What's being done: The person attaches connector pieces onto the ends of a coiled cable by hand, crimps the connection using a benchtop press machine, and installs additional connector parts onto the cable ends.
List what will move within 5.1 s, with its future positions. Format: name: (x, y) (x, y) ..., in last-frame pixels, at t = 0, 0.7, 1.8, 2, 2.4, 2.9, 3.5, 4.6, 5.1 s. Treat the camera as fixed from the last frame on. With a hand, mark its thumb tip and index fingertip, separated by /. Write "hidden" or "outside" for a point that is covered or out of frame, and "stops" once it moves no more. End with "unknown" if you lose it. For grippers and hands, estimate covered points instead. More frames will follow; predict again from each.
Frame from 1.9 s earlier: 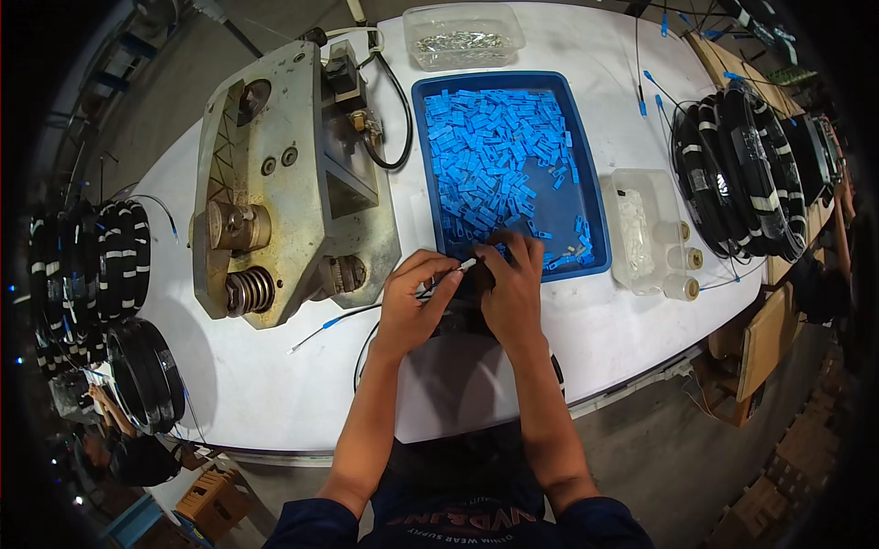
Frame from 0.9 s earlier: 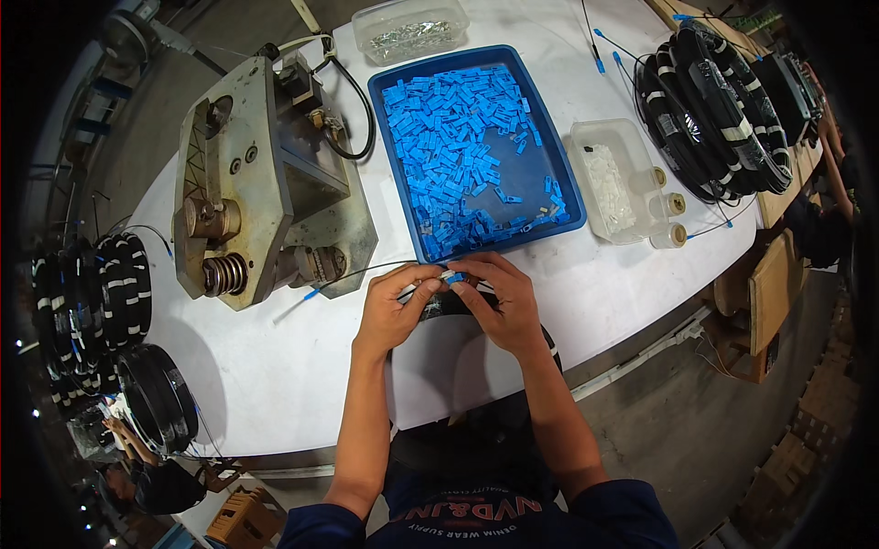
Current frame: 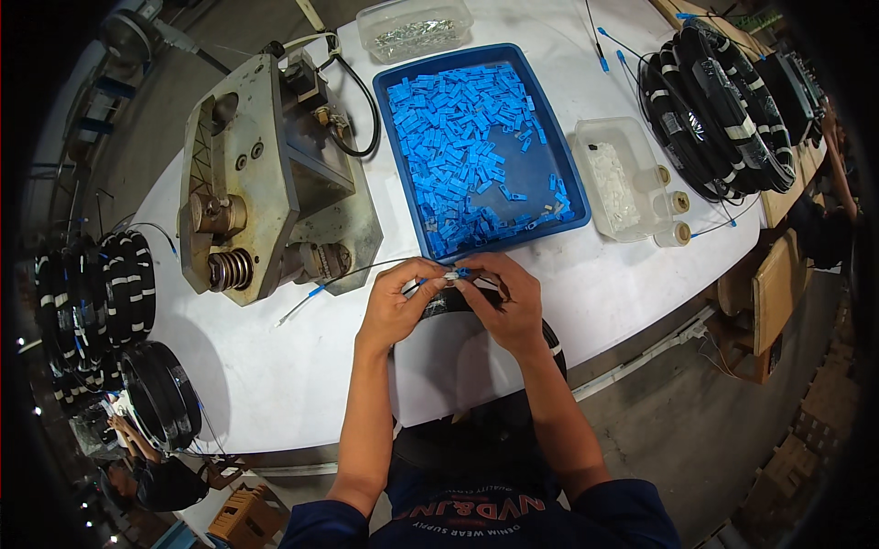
right hand: (460, 284)/(467, 262) (466, 274)/(473, 259) (454, 277)/(470, 265) (456, 282)/(471, 270) (456, 283)/(466, 269) (448, 278)/(457, 258) stops

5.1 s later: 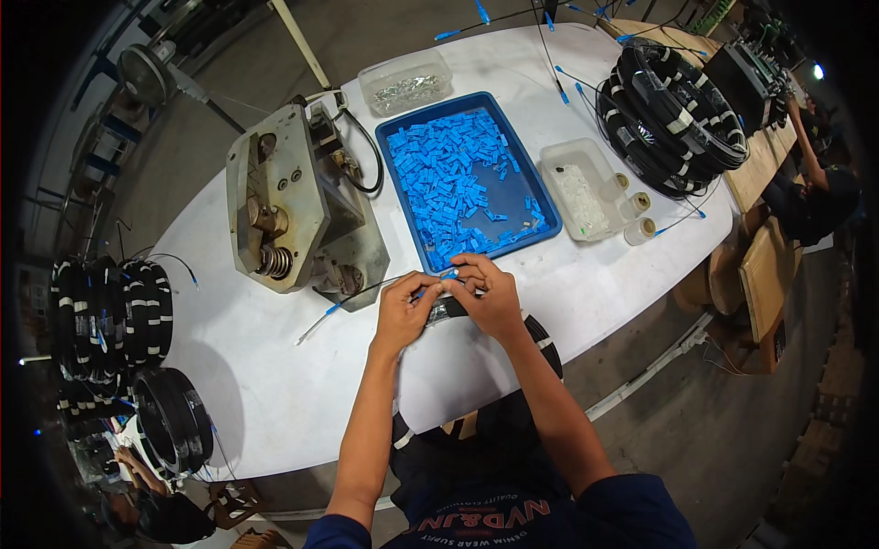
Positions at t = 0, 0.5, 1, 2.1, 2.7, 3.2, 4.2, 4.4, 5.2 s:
black coiled cable: (445, 307) (446, 313) (443, 330) (445, 328) (443, 326) (437, 326) (435, 328) (435, 328) (493, 316)
blue connector housing: (452, 274) (454, 279) (441, 300) (440, 297) (437, 302) (436, 299) (436, 305) (436, 307) (496, 289)
left hand: (441, 288)/(440, 286) (426, 308)/(419, 295) (425, 326)/(422, 313) (421, 317)/(418, 302) (420, 319)/(417, 305) (420, 316)/(419, 306) (417, 316)/(419, 310) (420, 317)/(422, 310) (487, 300)/(481, 299)
right hand: (449, 283)/(454, 263) (450, 287)/(453, 277) (445, 302)/(442, 287) (446, 299)/(442, 290) (443, 305)/(439, 295) (441, 303)/(440, 290) (439, 308)/(436, 300) (439, 309)/(437, 301) (502, 292)/(501, 283)

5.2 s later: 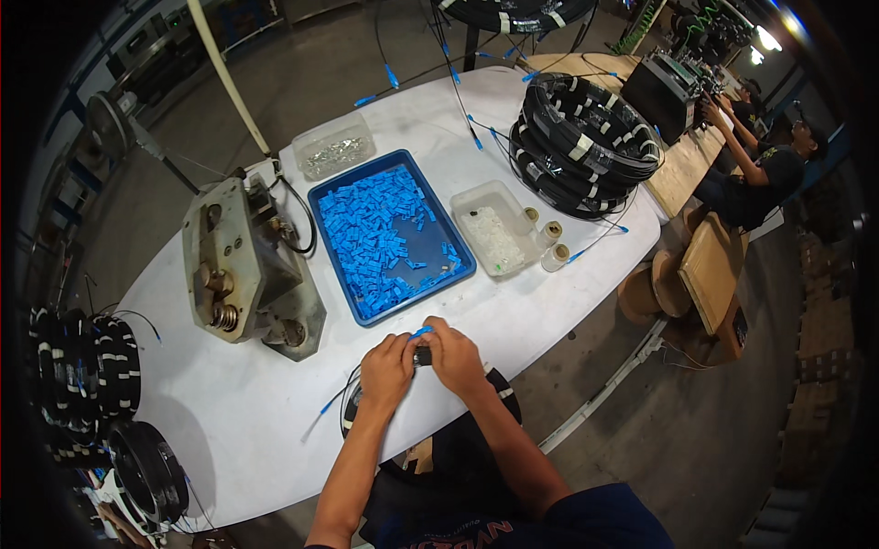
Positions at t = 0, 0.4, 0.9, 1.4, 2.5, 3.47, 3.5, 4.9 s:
black coiled cable: (423, 355) (461, 333) (467, 313) (469, 312) (481, 314) (479, 312) (479, 312) (462, 306)
blue connector housing: (423, 331) (463, 305) (468, 293) (470, 291) (468, 292) (468, 286) (468, 286) (456, 280)
left hand: (415, 341)/(411, 341) (456, 311)/(452, 308) (462, 296)/(457, 296) (463, 293)/(461, 290) (468, 296)/(466, 289) (468, 290)/(465, 285) (468, 289)/(465, 285) (454, 291)/(459, 273)
right hand: (428, 333)/(427, 324) (470, 312)/(469, 299) (479, 291)/(478, 282) (474, 295)/(476, 281) (502, 267)/(492, 264) (488, 270)/(478, 252) (488, 269)/(478, 250) (472, 275)/(470, 263)

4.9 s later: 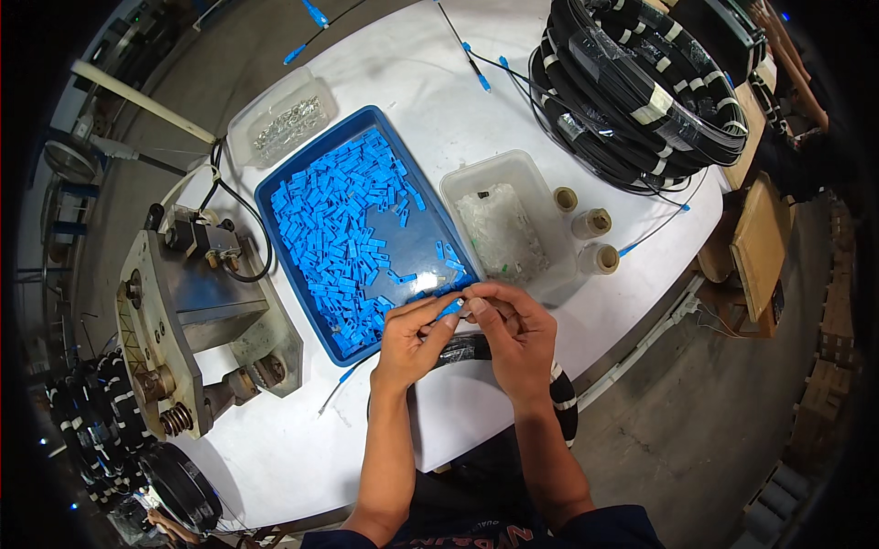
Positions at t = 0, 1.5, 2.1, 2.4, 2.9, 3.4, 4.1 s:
black coiled cable: (463, 347) (452, 350) (457, 351) (453, 350) (470, 350) (435, 349) (380, 378)
blue connector housing: (453, 307) (449, 297) (457, 301) (457, 299) (479, 326) (496, 325) (441, 351)
left hand: (454, 317)/(460, 290) (446, 307)/(437, 315) (453, 308)/(441, 318) (452, 308)/(438, 321) (471, 337)/(462, 311) (408, 377)/(360, 348) (369, 402)/(336, 384)
right hand: (476, 308)/(473, 286) (454, 303)/(461, 287) (466, 307)/(479, 280) (461, 308)/(469, 289) (489, 333)/(489, 320) (504, 326)/(500, 317) (422, 376)/(435, 338)

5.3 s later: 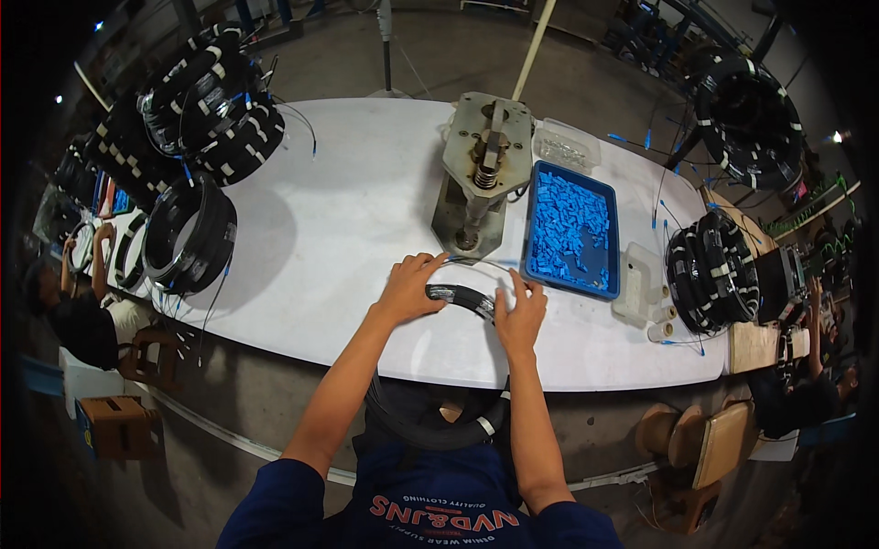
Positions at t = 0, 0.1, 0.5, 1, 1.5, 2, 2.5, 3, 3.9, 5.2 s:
left hand: (444, 304)/(445, 256) (442, 299)/(435, 251) (432, 275)/(444, 264) (448, 283)/(454, 281) (450, 278)/(448, 274) (453, 248)/(450, 244) stops
right hand: (498, 293)/(511, 271) (509, 292)/(522, 270) (505, 294)/(519, 264) (460, 286)/(460, 264) (464, 282)/(471, 278) (477, 251)/(478, 250) stops

